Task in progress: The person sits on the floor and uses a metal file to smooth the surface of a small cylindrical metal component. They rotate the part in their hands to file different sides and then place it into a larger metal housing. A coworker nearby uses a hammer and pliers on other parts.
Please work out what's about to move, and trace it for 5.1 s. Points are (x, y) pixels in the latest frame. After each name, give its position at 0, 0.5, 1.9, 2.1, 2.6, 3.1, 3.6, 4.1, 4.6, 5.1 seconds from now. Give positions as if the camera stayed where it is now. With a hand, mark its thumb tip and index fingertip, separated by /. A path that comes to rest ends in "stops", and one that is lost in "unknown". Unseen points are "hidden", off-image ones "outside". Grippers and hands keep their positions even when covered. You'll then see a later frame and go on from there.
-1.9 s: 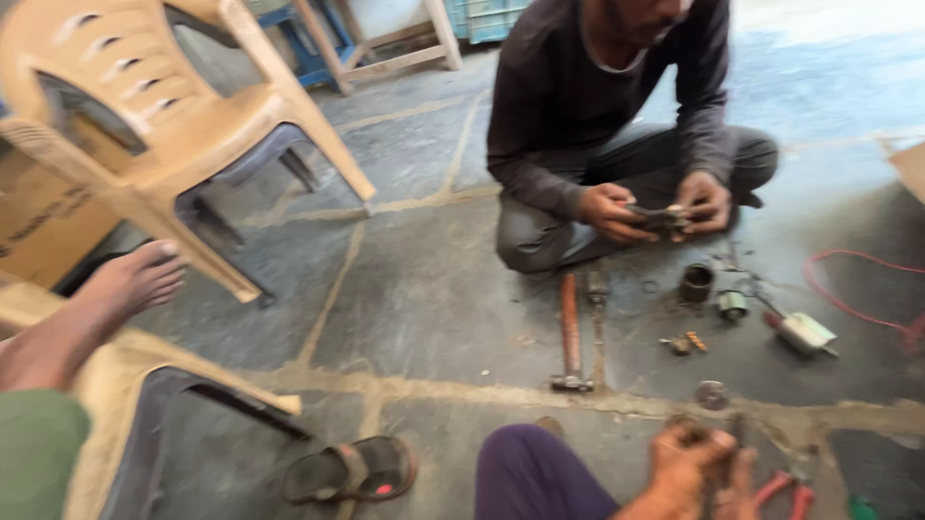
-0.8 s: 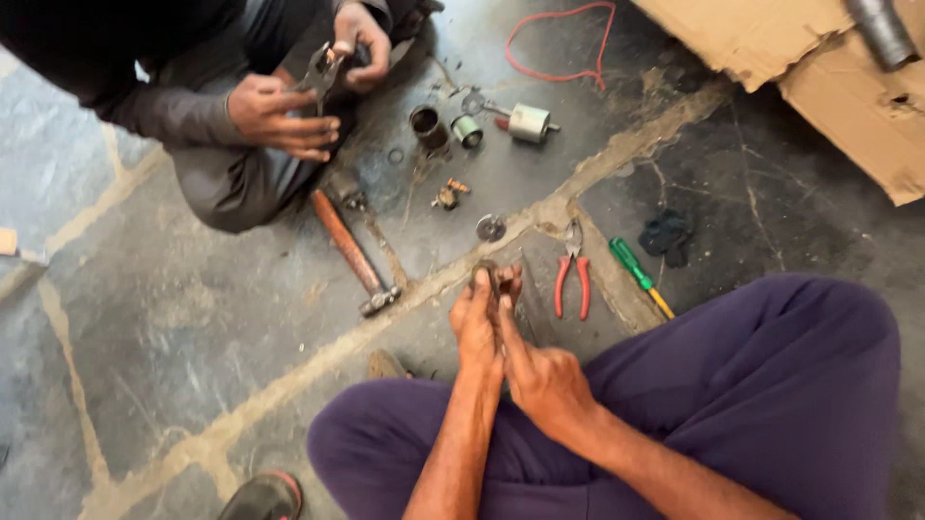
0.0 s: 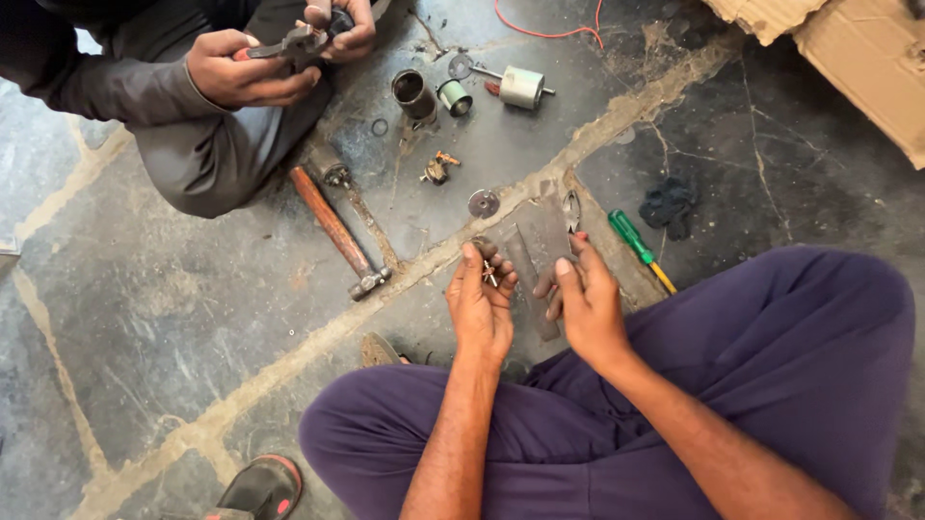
flat metal file: (552, 235) (576, 243) (588, 225) (582, 226) (577, 230) (578, 232) (574, 234) (523, 255) (513, 260) (508, 276)
small copper contact with metal pin: (488, 272) (501, 264) (535, 259) (536, 262) (538, 263) (544, 270) (529, 261) (510, 258) hidden hidden
left hand: (465, 252)/(486, 253) (510, 267)/(499, 224) (538, 270)/(523, 233) (540, 271)/(528, 253) (550, 279)/(546, 241) (537, 276)/(545, 250) (513, 266)/(520, 252) (501, 264)/(504, 254) (494, 260)/(498, 252) (498, 263)/(496, 259)
right hand: (561, 270)/(559, 241) (564, 267)/(557, 260) (570, 250)/(559, 248) (563, 256)/(556, 249) (560, 262)/(552, 258) (560, 264)/(554, 255) (560, 269)/(572, 235) (540, 301)/(539, 252) (533, 312)/(529, 264) (522, 314)/(526, 262)

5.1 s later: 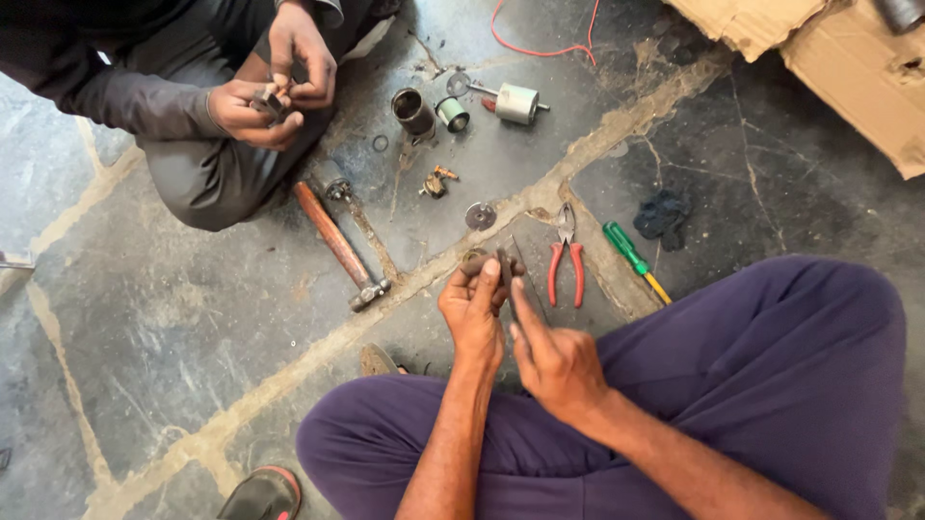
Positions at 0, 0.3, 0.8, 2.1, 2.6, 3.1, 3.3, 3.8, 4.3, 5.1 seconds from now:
flat metal file: (507, 280) (513, 268) (521, 244) (512, 269) (726, 166) (555, 237) (520, 248) (513, 251) (512, 252) (523, 237)
left hand: (498, 268)/(497, 264) (503, 268)/(502, 265) (509, 274)/(509, 271) (500, 261)/(500, 258) (494, 259)/(506, 248) (494, 259)/(504, 246) (495, 251)/(502, 237) (491, 252)/(501, 240) (486, 253)/(492, 243) (509, 263)/(514, 258)
right hand: (521, 318)/(525, 266) (525, 309)/(529, 259) (527, 300)/(529, 257) (527, 302)/(525, 257) (713, 203)/(728, 170) (574, 270)/(581, 225) (551, 277)/(554, 234) (527, 306)/(527, 256) (523, 317)/(520, 266) (535, 296)/(538, 244)

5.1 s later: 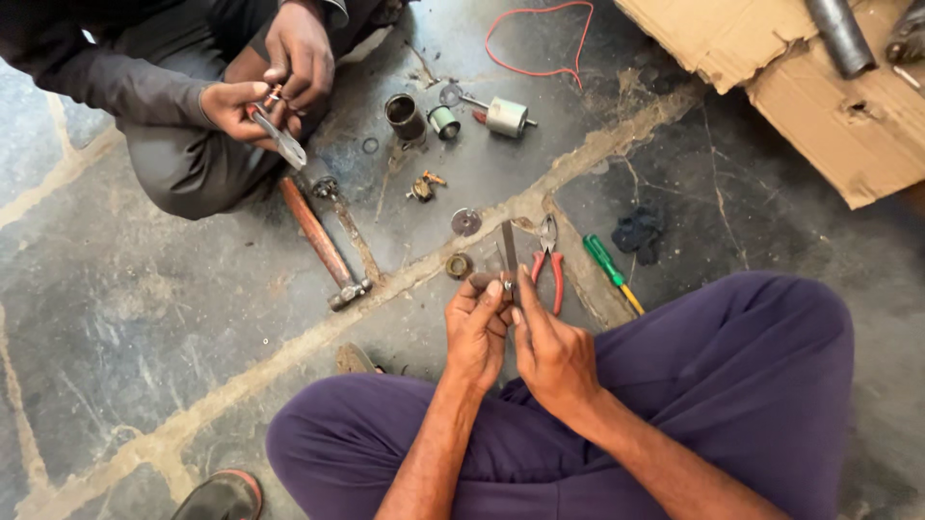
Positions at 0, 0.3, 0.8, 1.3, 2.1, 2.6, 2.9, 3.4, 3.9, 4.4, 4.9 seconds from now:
flat metal file: (510, 256) (509, 248) (504, 275) (501, 261) (494, 265) (507, 257) (491, 288) (502, 255) (511, 248) (516, 259) (514, 264)
small copper contact with metal pin: (506, 285) (507, 278) (491, 281) (495, 278) (488, 272) (501, 271) (480, 270) (497, 274) (508, 280) stops
left hand: (493, 280)/(498, 276) (488, 281)/(491, 276) (482, 279)/(486, 271) (478, 276)/(487, 268) (478, 272)/(484, 265) (492, 276)/(497, 272) (471, 273)/(476, 267) (483, 280)/(486, 275) (498, 278)/(502, 272) (486, 274)/(499, 266) (493, 278)/(497, 271)
right hand: (518, 314)/(525, 263) (516, 314)/(522, 266) (511, 321)/(517, 272) (512, 325)/(516, 277) (511, 318)/(514, 269) (517, 308)/(525, 261) (503, 329)/(508, 279) (506, 314)/(512, 269) (528, 285)/(532, 244) (527, 309)/(536, 263) (518, 315)/(524, 270)

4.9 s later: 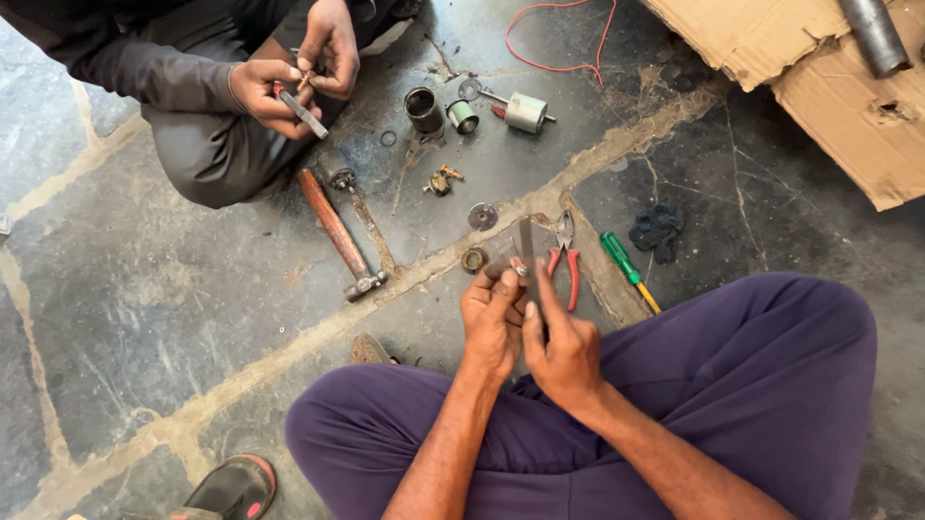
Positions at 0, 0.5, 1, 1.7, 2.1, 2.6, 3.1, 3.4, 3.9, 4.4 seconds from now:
flat metal file: (529, 259) (508, 281) (513, 249) (510, 251) (511, 257) (506, 273) (516, 257) (517, 255) (508, 264) (507, 269)
small copper contact with metal pin: (519, 269) (497, 274) (499, 266) (498, 270) (487, 265) (490, 261) (503, 267) (502, 269) (492, 264) (493, 269)
left hand: (507, 272)/(511, 266) (491, 277)/(488, 267) (491, 277)/(490, 268) (489, 276)/(490, 268) (477, 273)/(482, 268) (482, 268)/(486, 252) (496, 276)/(503, 265) (494, 276)/(493, 263) stops
right hand: (531, 310)/(539, 265) (514, 322)/(528, 271) (511, 318)/(524, 266) (514, 312)/(527, 258) (517, 319)/(528, 267) (509, 332)/(521, 280) (515, 322)/(530, 271) stops

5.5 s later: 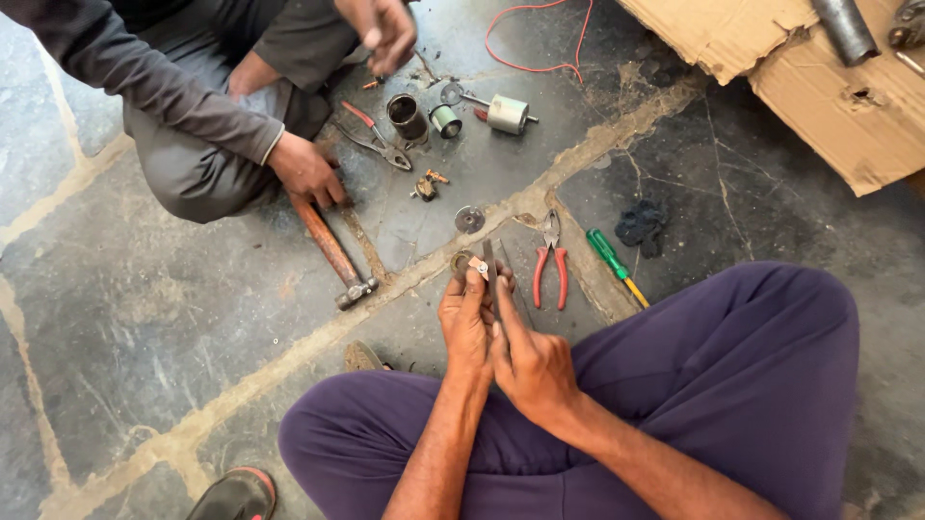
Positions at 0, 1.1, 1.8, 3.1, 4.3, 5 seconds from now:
flat metal file: (491, 272) (513, 256) (512, 260) (506, 257) stops
left hand: (478, 275)/(485, 266) (475, 265)/(483, 253) (479, 267)/(481, 263) (488, 267)/(500, 253) (494, 269)/(490, 252) (491, 271)/(487, 251)
right hand: (501, 319)/(512, 265) (519, 305)/(531, 257) (516, 311)/(527, 262) (515, 317)/(522, 267) (517, 321)/(514, 270) (511, 324)/(512, 271)

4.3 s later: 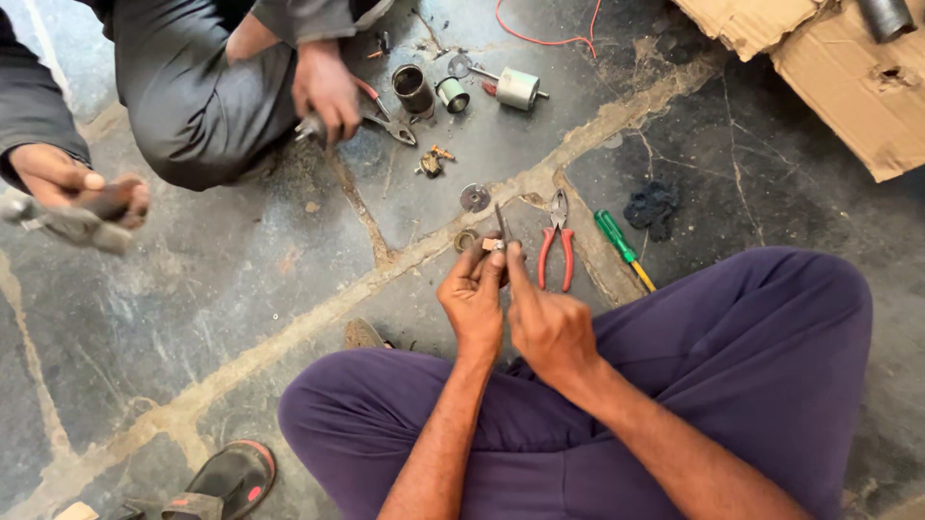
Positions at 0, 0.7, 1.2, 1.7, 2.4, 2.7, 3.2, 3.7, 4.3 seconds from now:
flat metal file: (503, 233) (499, 239) (500, 253) (500, 250) (504, 247) (509, 245) (561, 207) (622, 202) (604, 213)
small copper contact with metal pin: (493, 244) (490, 243) (489, 245) (483, 244) (496, 250) (500, 250) (498, 250) (501, 248) (478, 229)
left hand: (492, 254)/(488, 236) (489, 255)/(485, 235) (490, 256)/(484, 235) (494, 258)/(486, 237) (500, 260)/(492, 241) (503, 261)/(495, 242) (490, 255)/(504, 235) (478, 253)/(499, 230) (469, 242)/(474, 216)
right hand: (515, 306)/(512, 254) (510, 309)/(510, 255) (509, 317)/(515, 263) (509, 301)/(521, 248) (508, 294)/(516, 246) (511, 293)/(521, 244) (556, 249)/(569, 214) (605, 236)/(593, 234) (598, 239)/(584, 241)

